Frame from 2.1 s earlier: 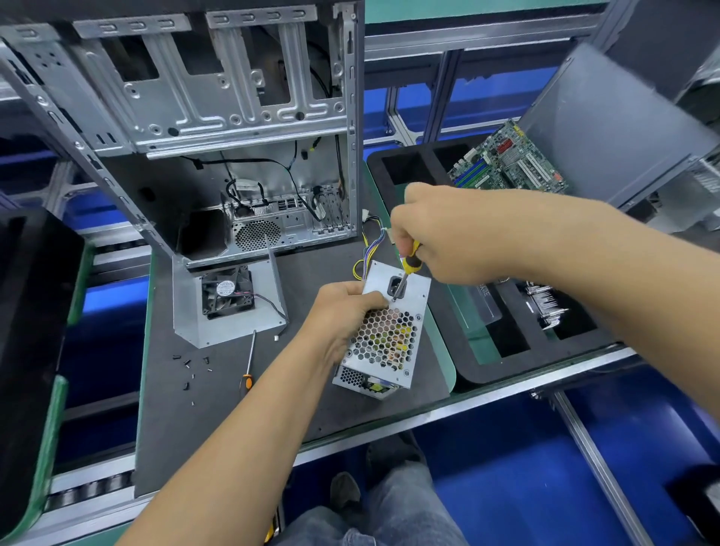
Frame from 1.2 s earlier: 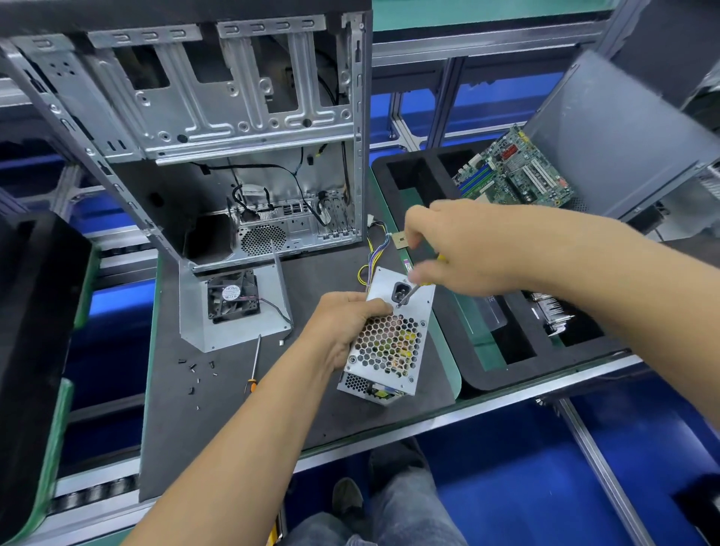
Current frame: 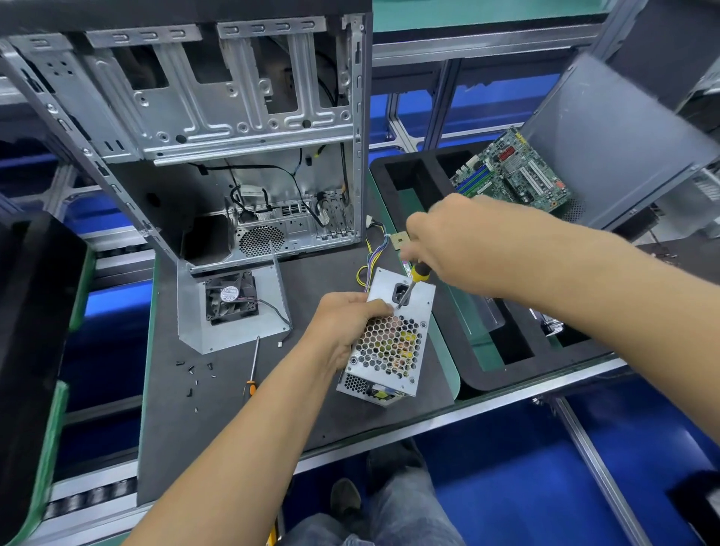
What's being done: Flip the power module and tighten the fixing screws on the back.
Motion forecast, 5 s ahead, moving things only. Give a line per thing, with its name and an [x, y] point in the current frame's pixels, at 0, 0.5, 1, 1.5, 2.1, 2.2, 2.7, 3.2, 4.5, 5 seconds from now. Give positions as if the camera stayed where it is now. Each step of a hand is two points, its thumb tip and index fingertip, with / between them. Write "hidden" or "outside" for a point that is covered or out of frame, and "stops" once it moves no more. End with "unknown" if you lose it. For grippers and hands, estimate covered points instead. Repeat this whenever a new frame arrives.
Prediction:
silver power supply unit: [389, 338] [388, 338] [387, 338] [387, 338] [387, 338] [388, 337] [386, 338] [399, 345] [342, 329] [344, 327]
yellow and black screwdriver: [421, 271] [413, 272] [419, 275] [418, 272] [419, 274] [421, 276] [419, 278] [470, 227] [400, 230] [408, 244]
left hand: [390, 316]/[389, 312] [390, 316]/[389, 311] [389, 316]/[388, 311] [390, 315]/[389, 310] [389, 315]/[388, 311] [389, 315]/[387, 311] [388, 315]/[392, 308] [412, 328]/[415, 326] [339, 374]/[355, 372] [233, 310]/[234, 280]
right hand: [418, 241]/[407, 247] [416, 260]/[415, 255] [412, 251]/[411, 247] [433, 261]/[413, 264] [411, 249]/[439, 252] [407, 242]/[452, 252] [412, 275]/[416, 264] [485, 225]/[484, 231] [368, 259]/[385, 266] [386, 261]/[395, 278]

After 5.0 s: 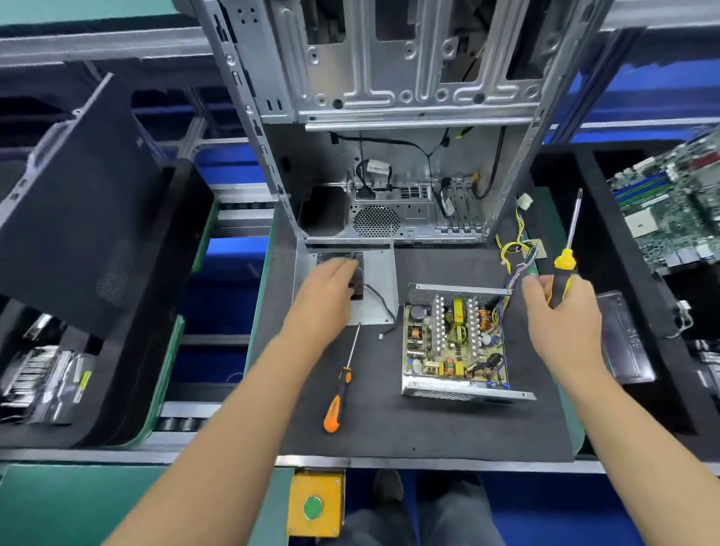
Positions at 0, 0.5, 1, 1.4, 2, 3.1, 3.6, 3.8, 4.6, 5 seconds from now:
yellow and black screwdriver: [565, 261] [599, 270] [590, 261] [563, 304] [582, 321] [521, 373] [542, 342] [518, 360] [500, 364] [521, 357]
black cooling fan: [347, 274] [368, 250] [459, 319] [450, 353] [445, 377] hidden hidden hidden hidden hidden
left hand: [343, 291]/[349, 261] [379, 284]/[361, 218] [463, 318]/[462, 286] [448, 363]/[440, 334] [459, 408]/[446, 362] [461, 398]/[463, 366] [464, 397]/[463, 367] [466, 396]/[463, 367] [460, 397]/[464, 364] [459, 396]/[463, 364]
right hand: [530, 276]/[533, 297] [540, 286]/[545, 288] [533, 306]/[562, 306] [519, 358]/[546, 357] [543, 362]/[572, 374] [529, 396]/[544, 395] [510, 373]/[521, 367] [508, 375]/[530, 375] [506, 379]/[519, 374] [502, 375]/[518, 376]

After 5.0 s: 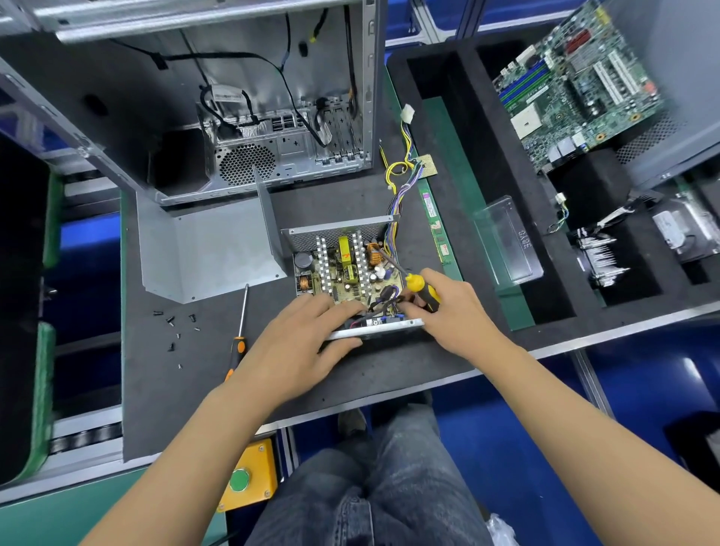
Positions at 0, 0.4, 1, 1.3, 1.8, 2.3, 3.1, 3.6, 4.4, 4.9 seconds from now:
yellow and black screwdriver: [415, 283] [411, 285] [395, 289] [392, 299] [391, 297] [393, 299] [383, 300] [398, 295] [451, 259] [433, 258]
left hand: [354, 338]/[358, 303] [354, 338]/[359, 304] [355, 339]/[358, 304] [354, 338]/[357, 305] [355, 337]/[357, 305] [355, 338]/[359, 303] [356, 337]/[359, 302] [355, 337]/[358, 305] [272, 334]/[267, 309] [176, 333]/[172, 332]
right hand: [401, 305]/[413, 303] [399, 305]/[413, 303] [401, 308]/[413, 298] [410, 311]/[412, 300] [406, 311]/[405, 298] [407, 311]/[409, 299] [404, 312]/[402, 295] [398, 305]/[415, 297] [435, 266]/[451, 292] [409, 262]/[427, 295]

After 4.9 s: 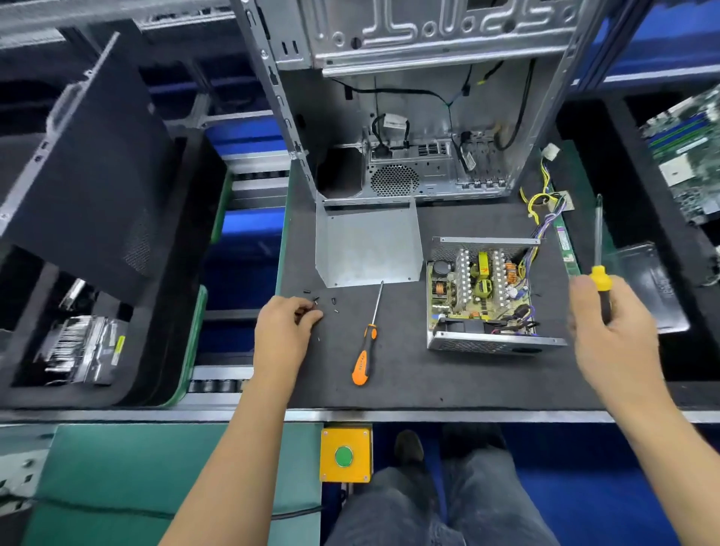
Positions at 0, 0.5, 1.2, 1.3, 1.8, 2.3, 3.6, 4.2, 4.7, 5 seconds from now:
silver power supply unit: [481, 295] [481, 295] [481, 295] [481, 295] [481, 295] [481, 295] [480, 289] [477, 294] [491, 307] [516, 325]
yellow and black screwdriver: [600, 279] [594, 280] [584, 279] [585, 277] [576, 280] [585, 279] [507, 310] [586, 288] [694, 274] [672, 243]
left hand: [318, 311]/[314, 310] [304, 305]/[306, 311] [289, 277]/[300, 279] [288, 275]/[294, 271] [305, 284]/[306, 280] [290, 276]/[301, 282] [427, 309]/[432, 322] [484, 365]/[464, 301] [516, 320]/[478, 314] [536, 298]/[501, 321]
right hand: [576, 279]/[581, 315] [572, 277]/[574, 312] [566, 275]/[556, 309] [568, 273]/[556, 306] [561, 278]/[551, 312] [567, 277]/[556, 311] [453, 342]/[465, 309] [526, 305]/[542, 311] [615, 277]/[625, 285] [603, 257]/[611, 258]

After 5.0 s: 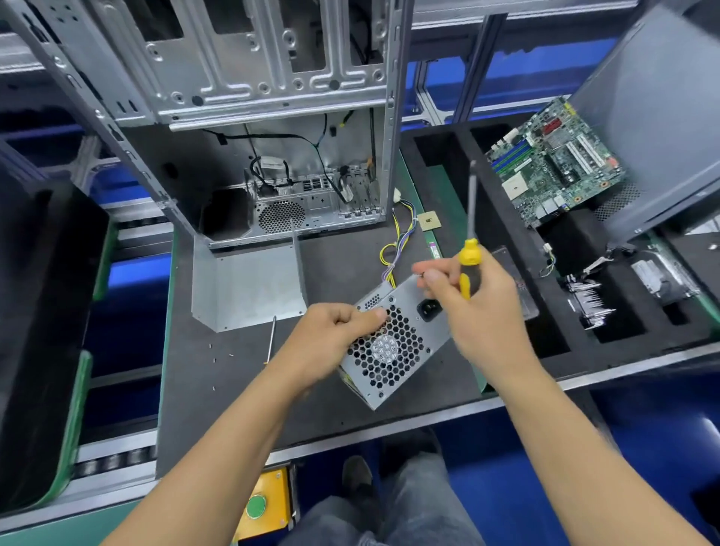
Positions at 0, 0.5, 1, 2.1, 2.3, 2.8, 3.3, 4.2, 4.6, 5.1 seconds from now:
silver power supply unit: [396, 338] [384, 331] [384, 337] [381, 334] [381, 334] [378, 333] [376, 330] stops
yellow and black screwdriver: [470, 254] [448, 247] [442, 249] [434, 252] [432, 252] [430, 252] [427, 251] [406, 262] [394, 271] [387, 277]
left hand: [389, 314]/[368, 339] [370, 308]/[378, 316] [371, 309]/[382, 323] [370, 306]/[388, 300] [369, 307]/[387, 305] [367, 306]/[383, 304] [365, 306]/[377, 303] [368, 308]/[379, 307] [366, 307]/[378, 305] [362, 303]/[374, 303]
right hand: [431, 271]/[429, 273] [408, 263]/[416, 267] [402, 268]/[420, 272] [398, 269]/[406, 270] [398, 268]/[404, 269] [397, 267]/[402, 270] [393, 266]/[399, 268] [383, 277]/[389, 276] [374, 285]/[390, 282] [383, 287]/[391, 284]

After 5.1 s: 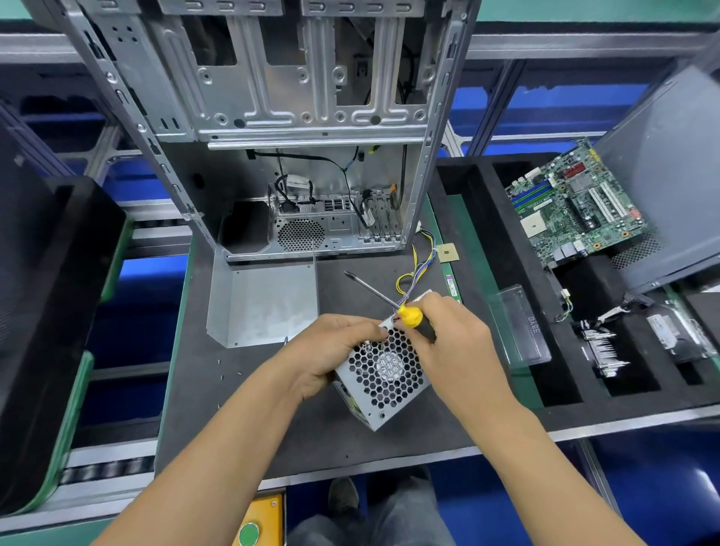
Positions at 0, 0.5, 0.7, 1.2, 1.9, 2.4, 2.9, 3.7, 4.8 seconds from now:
yellow and black screwdriver: [411, 316] [411, 305] [406, 308] [456, 267] [453, 272] [447, 273] [447, 274] [453, 284] [448, 279]
left hand: [381, 338]/[392, 339] [379, 335]/[388, 341] [377, 333]/[384, 339] [375, 331]/[384, 338] [375, 331]/[382, 339] [376, 331]/[384, 338] [380, 330]/[382, 338] [397, 307]/[395, 334] [393, 313]/[394, 335]
right hand: [405, 326]/[414, 324] [388, 314]/[408, 316] [386, 318]/[404, 318] [460, 284]/[446, 275] [491, 238]/[473, 252] [483, 236]/[466, 251] [481, 238]/[466, 255] [488, 248]/[469, 261] [473, 249]/[465, 258]

